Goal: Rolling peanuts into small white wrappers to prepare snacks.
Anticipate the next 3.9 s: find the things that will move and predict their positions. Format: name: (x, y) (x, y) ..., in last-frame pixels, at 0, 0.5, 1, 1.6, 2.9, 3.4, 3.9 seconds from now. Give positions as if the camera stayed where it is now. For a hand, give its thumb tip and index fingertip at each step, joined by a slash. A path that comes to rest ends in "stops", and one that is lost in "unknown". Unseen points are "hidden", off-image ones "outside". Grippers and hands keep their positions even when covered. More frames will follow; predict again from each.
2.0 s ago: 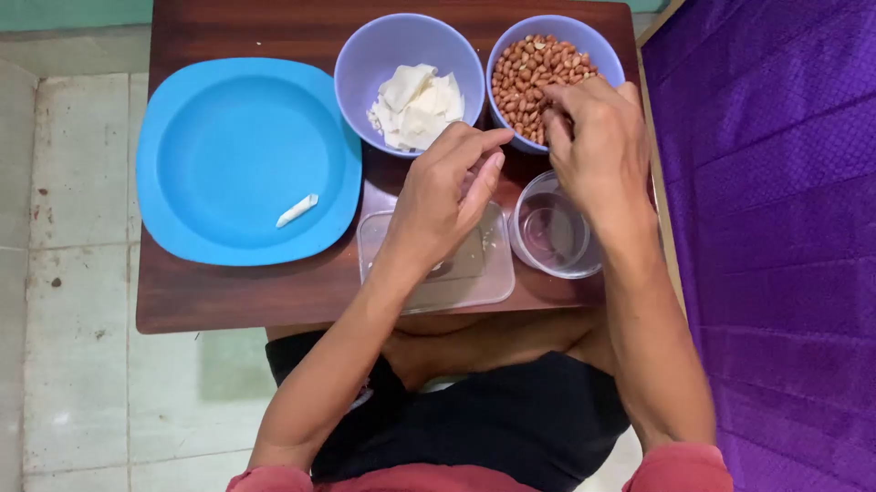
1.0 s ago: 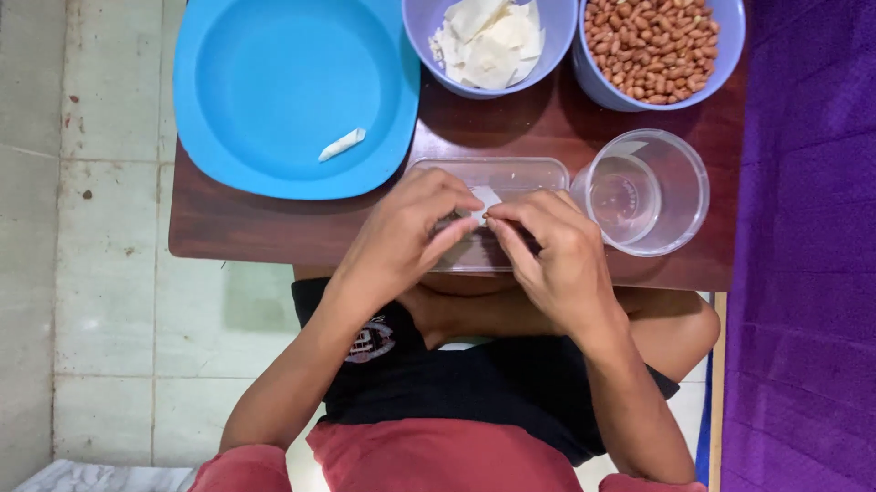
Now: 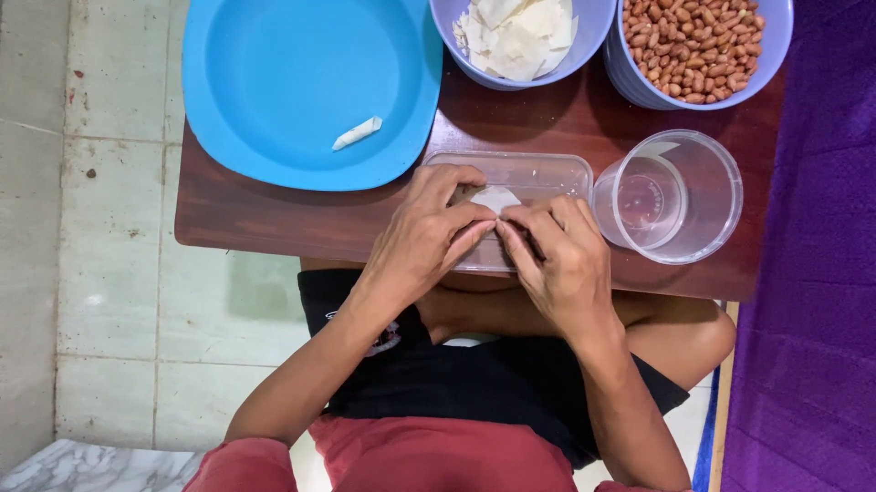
small white wrapper rolled around peanuts: (494, 202) (492, 203) (491, 200) (490, 199) (493, 195) (495, 200) (508, 186)
left hand: (489, 222)/(488, 218) (482, 221)/(484, 215) (486, 217)/(483, 213) (485, 213)/(481, 211) (484, 206)/(480, 201) (458, 186)/(473, 167) (503, 191)/(513, 167)
right hand: (502, 222)/(503, 214) (504, 227)/(496, 223) (501, 221)/(495, 215) (499, 215)/(496, 212) (496, 207)/(496, 207) (515, 198)/(508, 196) (513, 184)/(503, 195)

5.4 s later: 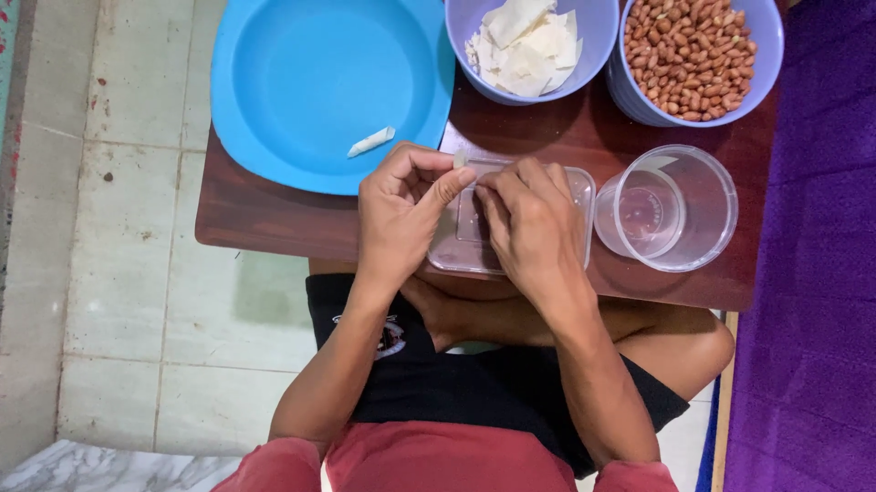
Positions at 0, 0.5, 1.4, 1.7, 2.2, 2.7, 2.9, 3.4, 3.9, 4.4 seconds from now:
small white wrapper rolled around peanuts: (460, 165) (567, 165) (598, 212) (599, 222) (591, 223) (586, 226) (593, 234) (575, 227) (570, 225) (556, 229)
left hand: (469, 170)/(455, 160) (573, 176)/(565, 172) (601, 218)/(598, 218) (603, 229)/(602, 225) (593, 227)/(594, 224) (589, 230)/(588, 231) (596, 242)/(599, 236) (578, 233)/(582, 225) (574, 240)/(576, 229) (576, 242)/(563, 224)
right hand: (484, 190)/(482, 188) (698, 166)/(699, 144) (710, 280)/(630, 227) (661, 292)/(617, 225) (627, 291)/(608, 230) (637, 266)/(629, 227) (618, 248)/(611, 224) (599, 248)/(592, 214) (591, 233)/(586, 227) (572, 243)/(578, 228)

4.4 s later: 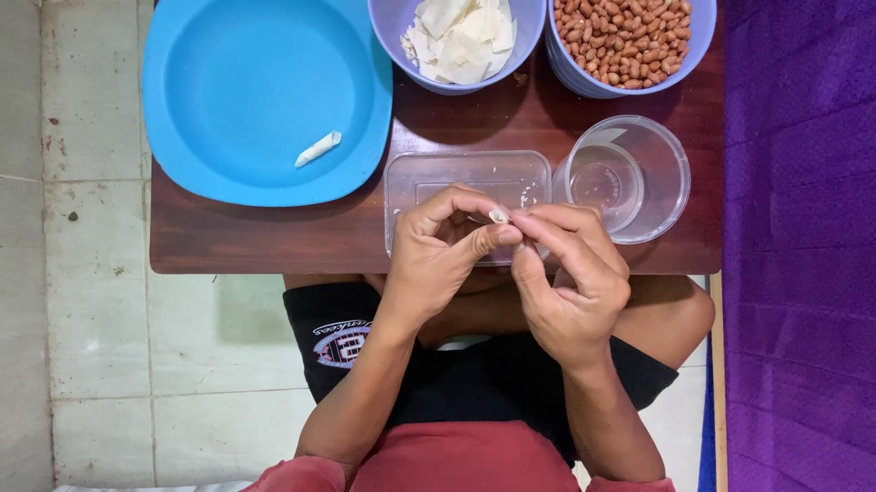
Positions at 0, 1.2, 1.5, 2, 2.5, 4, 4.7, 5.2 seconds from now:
small white wrapper rolled around peanuts: (498, 217) (481, 236) (471, 234) (450, 224) (297, 145) (295, 134) stops
left hand: (519, 228)/(506, 212) (487, 243)/(484, 229) (479, 247)/(476, 228) (448, 233)/(444, 222) (288, 143)/(292, 143) (399, 210)/(397, 207) (409, 165)/(417, 158) (429, 185)/(435, 176)
right hand: (515, 229)/(517, 214) (491, 240)/(500, 221) (482, 240)/(493, 219) (453, 224)/(458, 192) (296, 138)/(272, 107) (428, 170)/(404, 148) (537, 179)/(525, 154) (480, 209)/(472, 193)

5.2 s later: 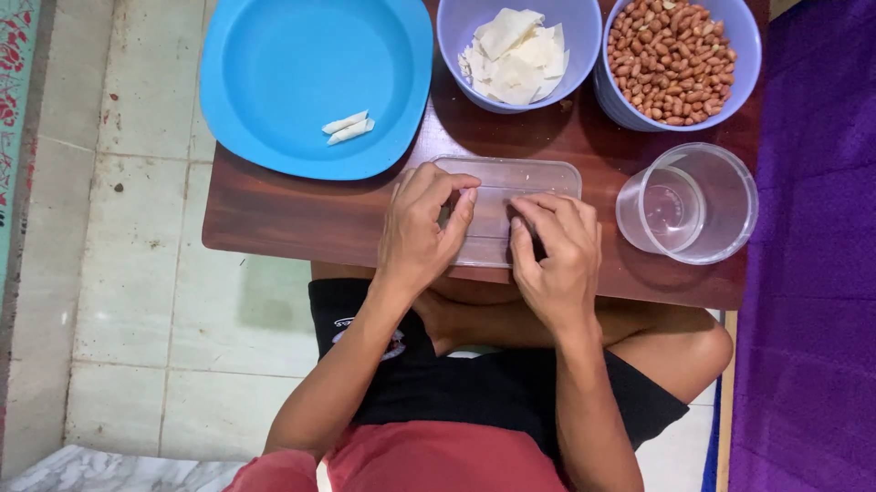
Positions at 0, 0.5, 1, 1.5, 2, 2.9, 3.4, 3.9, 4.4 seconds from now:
small white wrapper piece: hidden hidden hidden hidden (485, 37) (469, 4) outside stops
bunch of white wrappers: (515, 56) (515, 56) (515, 56) (515, 56) (515, 56) (515, 56) (508, 37) (504, 53) (555, 5)
left hand: (473, 191)/(479, 183) (498, 217)/(488, 203) (496, 222)/(493, 201) (489, 198)/(479, 197) (456, 52)/(477, 21) outside/(458, 13) outside/(447, 4) outside/(450, 11) outside/(450, 18)
right hand: (517, 220)/(512, 203) (526, 213)/(522, 196) (520, 216)/(523, 195) (524, 211)/(524, 189) (524, 60)/(519, 42) (532, 43)/(526, 27) (530, 23)/(526, 10) (514, 46)/(502, 4) outside

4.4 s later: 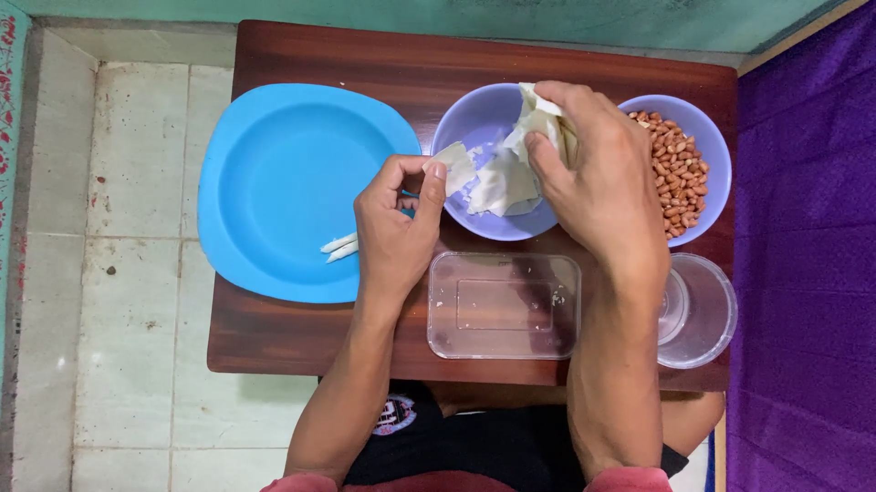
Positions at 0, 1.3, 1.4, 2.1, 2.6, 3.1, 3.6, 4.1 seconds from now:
small white wrapper piece: (453, 167) (435, 164) (436, 158) (469, 181) hidden hidden hidden hidden
bunch of white wrappers: (538, 126) (487, 168) stops
thin white wrapper sheet: hidden (509, 166) (509, 137) (568, 197) (563, 249) (532, 302) (521, 311) (525, 316)
left hand: (438, 168)/(443, 176) (411, 159)/(424, 162) (414, 155)/(426, 152) (470, 198)/(465, 151) (458, 245)/(449, 222) (530, 310)/(533, 298) (509, 302)/(512, 304) (511, 325)/(520, 308)
right hand: (538, 136)/(534, 90) (495, 162)/(491, 123) (520, 148)/(511, 111) (581, 192)/(562, 207) (586, 248)/(604, 225) (544, 304)/(563, 281) (553, 298)/(533, 305) (538, 324)/(538, 300)

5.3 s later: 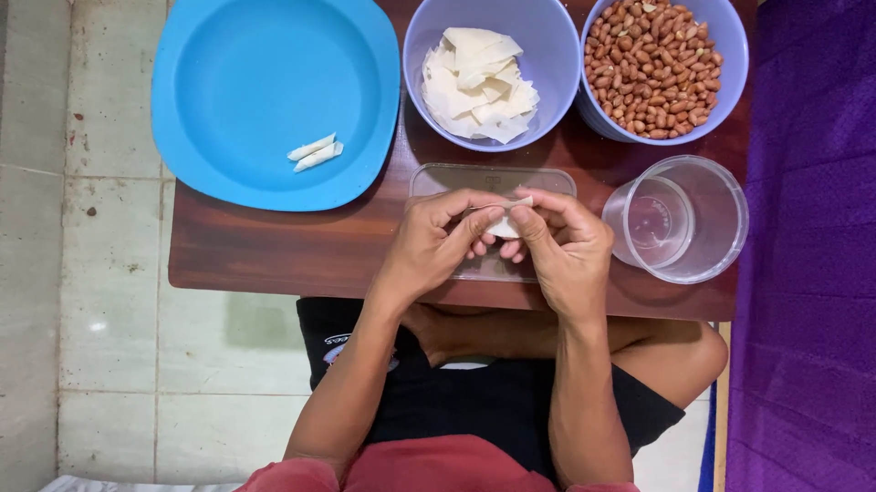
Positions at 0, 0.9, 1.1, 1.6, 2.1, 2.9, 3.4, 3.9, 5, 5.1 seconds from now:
left hand: (497, 209)/(508, 202) (494, 204)/(499, 193) (489, 202)/(497, 193) (494, 214)/(492, 207) (495, 208)/(510, 204) (519, 239)/(512, 222) (497, 210)/(503, 232) (503, 217)/(502, 213) (480, 206)/(482, 209) (489, 214)/(489, 216)
right hand: (514, 207)/(516, 193) (524, 206)/(524, 195) (534, 205)/(533, 193) (508, 225)/(540, 185) (529, 207)/(527, 206) (528, 212)/(524, 214) (525, 212)/(521, 206) (518, 214)/(514, 219) (509, 215)/(504, 223) (516, 212)/(508, 218)

